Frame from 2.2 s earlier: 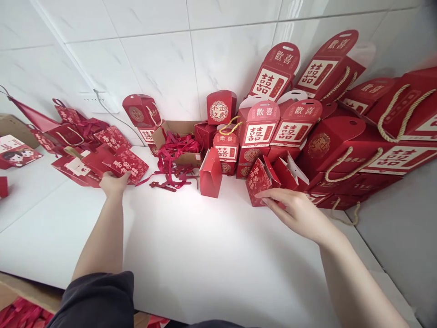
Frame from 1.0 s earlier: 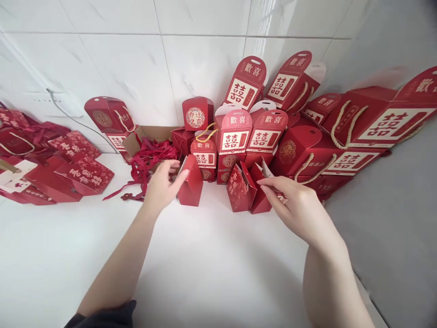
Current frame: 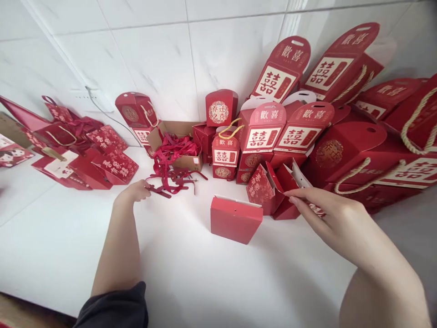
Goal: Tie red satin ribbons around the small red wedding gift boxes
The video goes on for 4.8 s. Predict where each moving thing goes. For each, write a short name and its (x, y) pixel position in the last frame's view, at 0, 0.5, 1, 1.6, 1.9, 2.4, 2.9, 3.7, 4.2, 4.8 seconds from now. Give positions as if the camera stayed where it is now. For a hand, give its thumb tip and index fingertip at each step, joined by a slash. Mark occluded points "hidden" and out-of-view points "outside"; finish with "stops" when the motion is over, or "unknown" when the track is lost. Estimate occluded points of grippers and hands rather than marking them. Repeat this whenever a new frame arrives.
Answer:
dark red handle strap: (158, 191) (159, 190) (179, 193) (243, 202) (246, 231) (245, 233) (215, 204) (219, 195) (235, 202) (252, 192)
left hand: (152, 194)/(151, 189) (153, 182)/(150, 184) unknown
right hand: (295, 202)/(288, 195) (292, 202)/(286, 196) (281, 212)/(269, 205) (255, 226)/(248, 223) (254, 233)/(248, 232) (251, 235)/(247, 231) (245, 229)/(242, 218) (250, 226)/(240, 220) (252, 220)/(250, 217) (247, 221)/(240, 214)

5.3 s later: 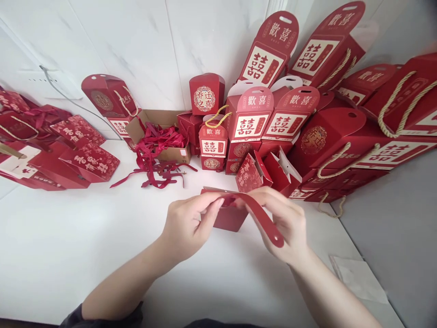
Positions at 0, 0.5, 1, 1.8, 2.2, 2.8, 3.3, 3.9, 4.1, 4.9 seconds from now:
plain red gift box with window: (225, 212) (225, 212) (225, 212) (226, 210) (223, 217) (234, 215) (232, 217) (227, 201) (226, 201) (222, 203)
dark red handle strap: (257, 211) (253, 188) (298, 233) (275, 223) (270, 229) (298, 245) (299, 240) (307, 236) (271, 230) (254, 210)
left hand: (220, 204)/(229, 199) (236, 213)/(232, 220) (235, 224)/(232, 221) (219, 215)/(222, 193) (217, 220)/(218, 209) (212, 210)/(208, 220) (214, 222)/(207, 231) (218, 192)/(230, 182) (217, 190)/(227, 176) (221, 194)/(225, 187)
right hand: (249, 207)/(238, 206) (247, 220)/(235, 209) (255, 237)/(253, 233) (252, 202)/(247, 198) (248, 206)/(241, 205) (258, 213)/(248, 209) (258, 213)/(252, 210) (261, 202)/(254, 200) (253, 201)/(240, 201) (244, 189)/(235, 187)

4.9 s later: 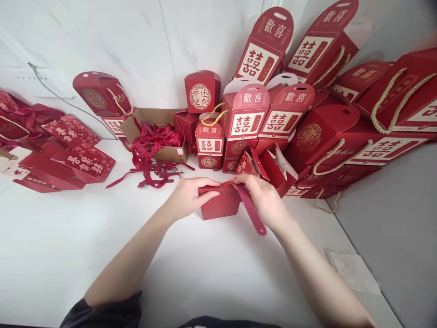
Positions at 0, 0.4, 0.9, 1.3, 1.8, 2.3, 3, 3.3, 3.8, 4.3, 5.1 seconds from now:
plain red gift box with window: (219, 201) (220, 202) (218, 196) (219, 193) (217, 200) (217, 199) (219, 219) (220, 219) (221, 223) (221, 227) (222, 230)
dark red handle strap: (251, 208) (247, 199) (232, 226) (235, 224) (237, 222) (228, 221) (223, 209) (216, 182) (224, 192) (227, 199) (226, 200)
left hand: (218, 192)/(222, 186) (216, 191)/(219, 193) (212, 194)/(218, 190) (212, 196)/(217, 195) (213, 195)/(220, 194) (213, 198)/(220, 195) (219, 207)/(221, 208) (219, 208)/(219, 212) (218, 216)/(212, 211) (216, 223)/(217, 217) (213, 227)/(213, 217)
right hand: (241, 187)/(232, 185) (240, 186)/(233, 185) (231, 199)/(223, 200) (228, 198)/(223, 202) (231, 197)/(225, 199) (230, 197)/(226, 198) (228, 204)/(227, 206) (237, 202)/(224, 209) (222, 209)/(224, 212) (221, 215)/(219, 219) (223, 219)/(218, 222)

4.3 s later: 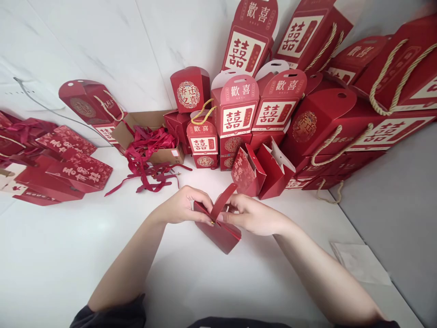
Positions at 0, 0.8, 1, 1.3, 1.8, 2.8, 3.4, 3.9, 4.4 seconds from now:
plain red gift box with window: (218, 230) (219, 233) (218, 233) (217, 232) (218, 231) (218, 233) (218, 232) (218, 226) (225, 196)
dark red handle strap: (222, 200) (222, 201) (219, 200) (218, 197) (211, 205) (211, 215) (214, 215) (217, 202) (216, 187)
left hand: (213, 225)/(214, 219) (210, 230)/(210, 219) (209, 229)/(211, 222) (209, 230)/(213, 223) (209, 231)/(210, 221) (210, 225)/(203, 217) (211, 225)/(206, 216) (216, 209)/(208, 188) (218, 207)/(218, 196)
right hand: (217, 217)/(215, 221) (219, 222)/(214, 224) (221, 219)/(220, 219) (229, 197)/(224, 189) (229, 199)/(216, 197) (223, 217)/(215, 220) (226, 218)/(217, 224) (222, 207)/(221, 210) (226, 193)/(226, 195)

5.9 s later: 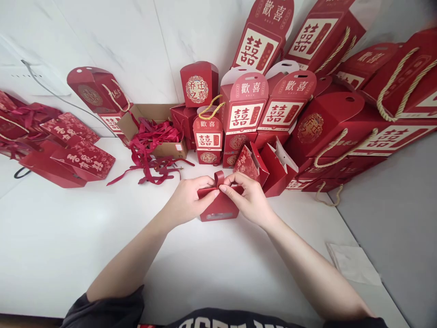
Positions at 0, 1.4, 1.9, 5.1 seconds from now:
plain red gift box with window: (219, 204) (219, 205) (218, 206) (33, 168)
left hand: (218, 190)/(216, 198) (212, 189)/(213, 197) (215, 192)/(213, 197) (108, 144)/(99, 130)
right hand: (223, 186)/(224, 190) (230, 187)/(225, 191) (225, 192)/(221, 192) (265, 171)/(273, 157)

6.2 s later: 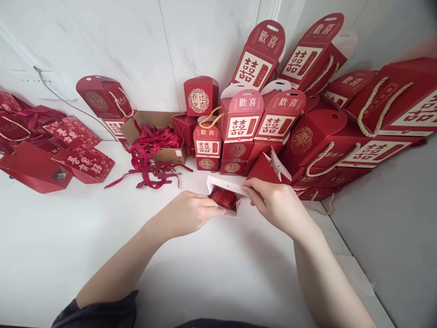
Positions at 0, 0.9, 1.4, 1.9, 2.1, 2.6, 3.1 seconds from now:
red floral gift box: (226, 196) (222, 209) (222, 208) (222, 207) (222, 208) (220, 206) (217, 211)
dark red handle strap: hidden hidden (155, 171) (147, 162) (149, 162) (189, 153) (206, 172)
left hand: (212, 209)/(225, 212) (141, 179)/(143, 177) (152, 172)/(153, 165) (148, 169)/(146, 170) (148, 170)/(147, 170) (190, 173)/(186, 175) (217, 202)/(219, 195)
right hand: (248, 189)/(247, 193) (243, 198)/(242, 199) (244, 196)/(243, 198) (246, 196)/(244, 197) (244, 197)/(244, 198) (239, 201)/(231, 195) (228, 211)/(219, 211)

